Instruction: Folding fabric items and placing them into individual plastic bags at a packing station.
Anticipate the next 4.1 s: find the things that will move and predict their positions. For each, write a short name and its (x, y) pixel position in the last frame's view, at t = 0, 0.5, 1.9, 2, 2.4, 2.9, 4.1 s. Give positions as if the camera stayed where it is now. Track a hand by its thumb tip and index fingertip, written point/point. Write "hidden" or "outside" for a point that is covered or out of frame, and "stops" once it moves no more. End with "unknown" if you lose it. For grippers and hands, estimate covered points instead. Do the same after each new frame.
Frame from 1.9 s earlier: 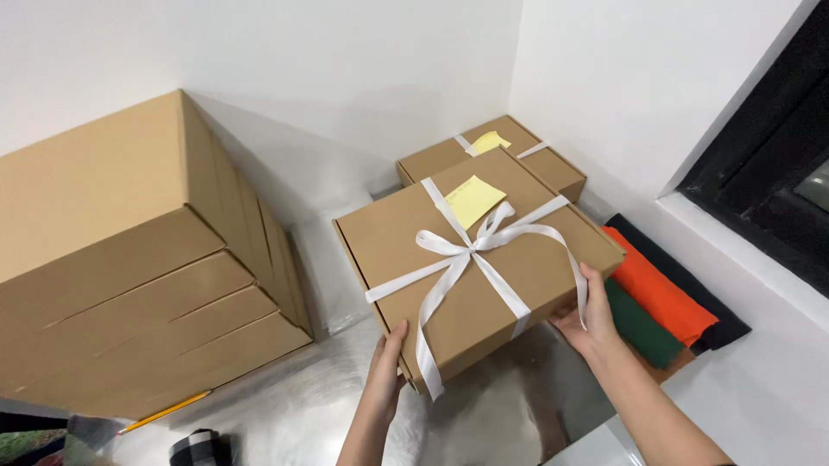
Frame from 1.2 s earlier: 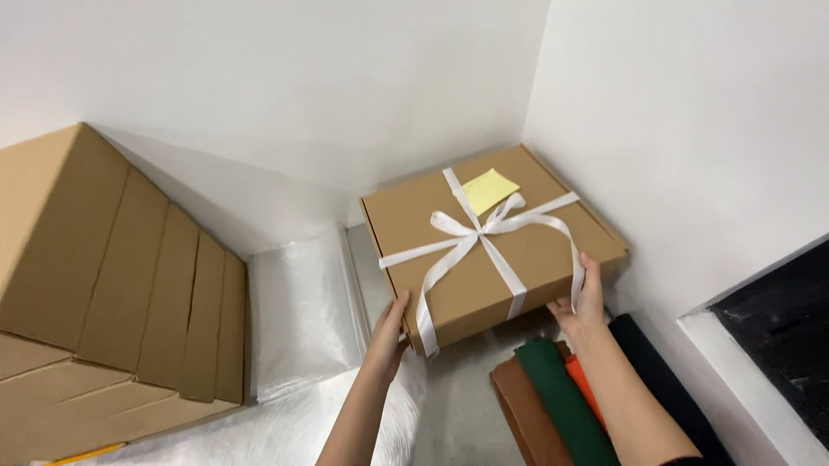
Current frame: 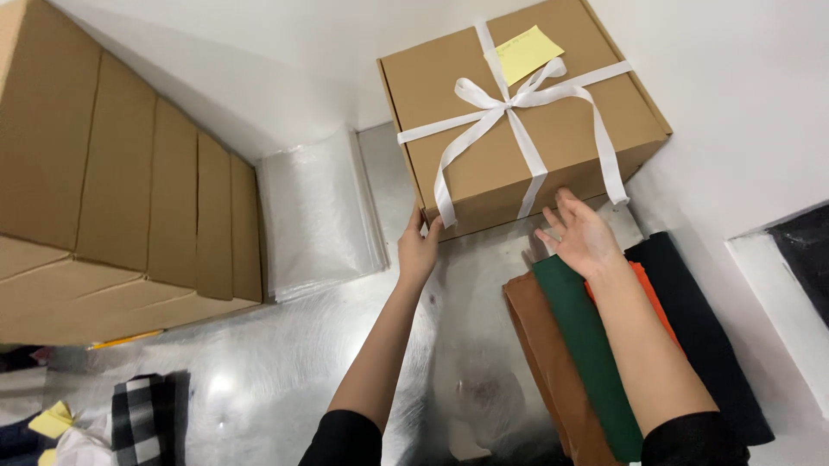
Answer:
clear plastic bag: hidden hidden hidden hidden hidden (283, 244) (353, 339)
left hand: (443, 214)/(415, 200) (375, 328)/(366, 303) (264, 440)/(258, 409) (263, 441)/(257, 409) (258, 448)/(254, 414) (256, 403)/(250, 369) (274, 382)/(264, 358)
right hand: (565, 200)/(563, 190) (408, 346)/(401, 319) (374, 428)/(378, 396) (362, 433)/(365, 402) (342, 391)/(353, 359) (346, 311)/(360, 284) (423, 379)/(422, 388)

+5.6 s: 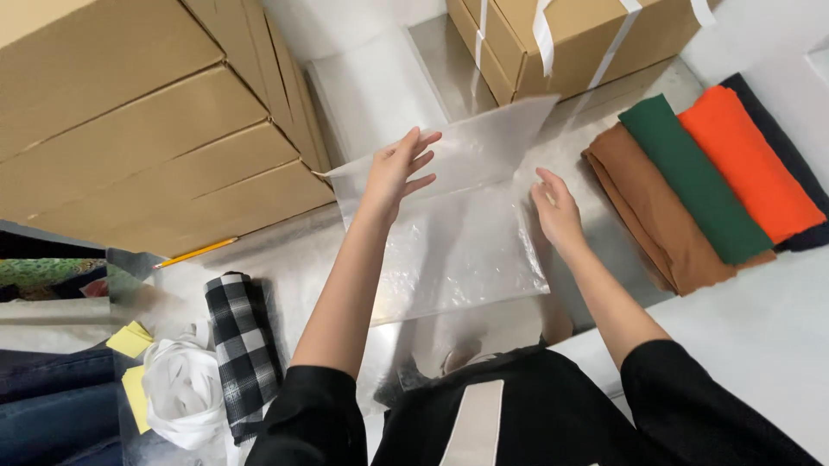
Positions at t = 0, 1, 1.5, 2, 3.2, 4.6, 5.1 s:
clear plastic bag: (447, 214) (438, 206) (438, 206) (438, 206) (431, 209) stops

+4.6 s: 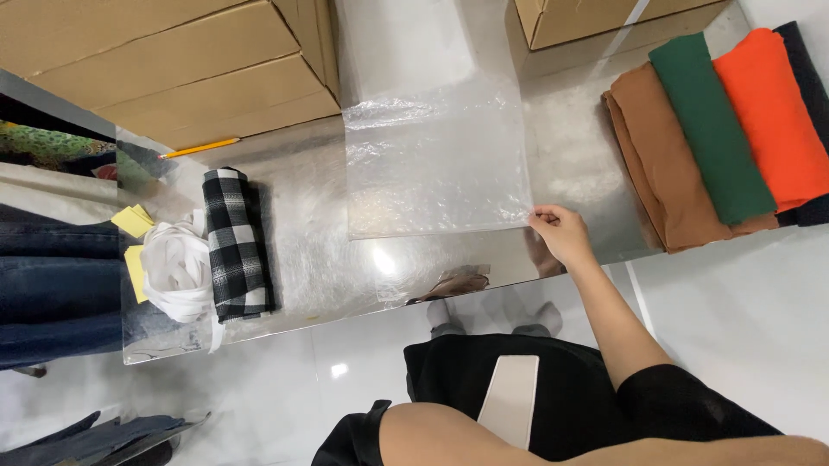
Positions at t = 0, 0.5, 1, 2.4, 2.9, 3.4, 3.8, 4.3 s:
clear plastic bag: (434, 136) (436, 137) (437, 135) (458, 140) (459, 137) (461, 139) (460, 134) (459, 142)
left hand: (400, 241)/(393, 242) (509, 267)/(484, 273) (496, 222)/(480, 223) (560, 244)/(558, 232) (573, 236)/(569, 223) (555, 234)/(556, 221) (543, 232)/(545, 214) (541, 227)/(540, 215)
right hand: (527, 222)/(532, 214) (528, 220)/(533, 217) (534, 216)/(534, 219) (599, 212)/(595, 230) (599, 206)/(599, 225) (611, 206)/(612, 229) (615, 201)/(602, 225) (578, 236)/(568, 225)

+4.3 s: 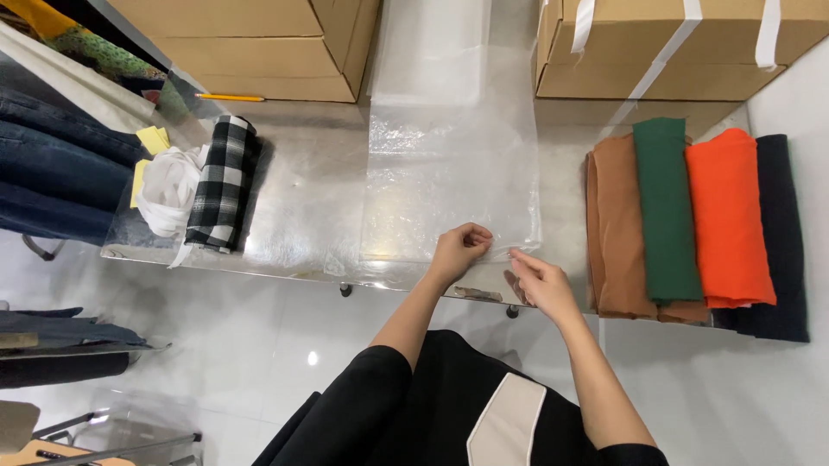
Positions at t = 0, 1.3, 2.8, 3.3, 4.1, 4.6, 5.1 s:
clear plastic bag: (453, 158) (451, 164) (440, 95) (421, 94) (437, 116) (446, 131) (446, 131)
left hand: (488, 249)/(490, 238) (402, 237)/(403, 213) (350, 176)/(361, 139) (367, 168)/(376, 128) (406, 224)/(392, 182) (525, 259)/(533, 225) (638, 323)/(665, 286)
right hand: (514, 266)/(512, 255) (510, 259)/(524, 240) (379, 146)/(393, 92) (391, 139)/(409, 94) (568, 252)/(572, 234) (745, 251)/(754, 253) (737, 269)/(794, 253)

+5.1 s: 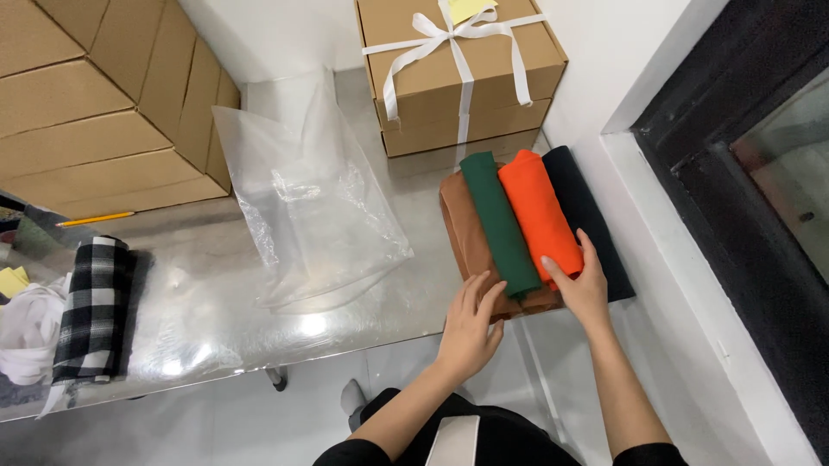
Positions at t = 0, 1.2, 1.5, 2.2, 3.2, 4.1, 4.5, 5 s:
clear plastic bag: (313, 205) (313, 205) (313, 205) (313, 205) (313, 205) (322, 191) (328, 202) (343, 213)
rolled dark navy fabric: (587, 217) (595, 220) (607, 212) (493, 187) (468, 228) (429, 328) (418, 316) (393, 275)
left hand: (497, 320)/(503, 282) (495, 300)/(508, 261) (497, 293)/(510, 263) (440, 215)/(434, 192) (394, 284)/(394, 285) (312, 293)/(319, 268) (327, 289)/(335, 284) (316, 319)/(309, 320)
right hand: (545, 253)/(582, 230) (598, 260)/(630, 271) (618, 235)/(646, 235) (584, 192)/(573, 191) (446, 229)/(448, 231) (431, 324)/(413, 317) (413, 306)/(407, 301) (384, 264)/(377, 275)

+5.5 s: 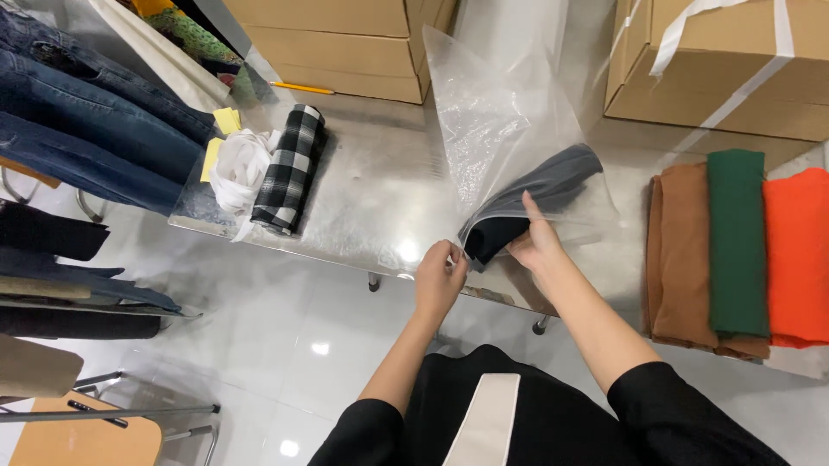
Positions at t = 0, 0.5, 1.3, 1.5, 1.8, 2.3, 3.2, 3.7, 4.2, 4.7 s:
clear plastic bag: (512, 149) (482, 152) (507, 194) (534, 205) (537, 205) (535, 207) (515, 214) (512, 210) (506, 200) (505, 193)
rolled dark navy fabric: (528, 205) (494, 187) (511, 217) (535, 225) (539, 229) (538, 227) (518, 215) (514, 211) (504, 182) (498, 154)
left hand: (462, 259)/(457, 265) (429, 262)/(420, 260) (427, 306)/(415, 283) (453, 304)/(432, 273) (480, 305)/(472, 270) (479, 282)/(456, 271) (440, 299)/(433, 294) (487, 278)/(486, 277) (493, 281)/(484, 280) (442, 273)/(448, 279)
right hand: (525, 188)/(507, 209) (485, 176)/(479, 188) (566, 220)/(571, 236) (577, 240)/(595, 235) (525, 272)/(523, 233) (513, 267)/(512, 232) (557, 263)/(569, 222) (509, 248)/(507, 213) (500, 214)/(500, 191) (489, 197)/(489, 160)

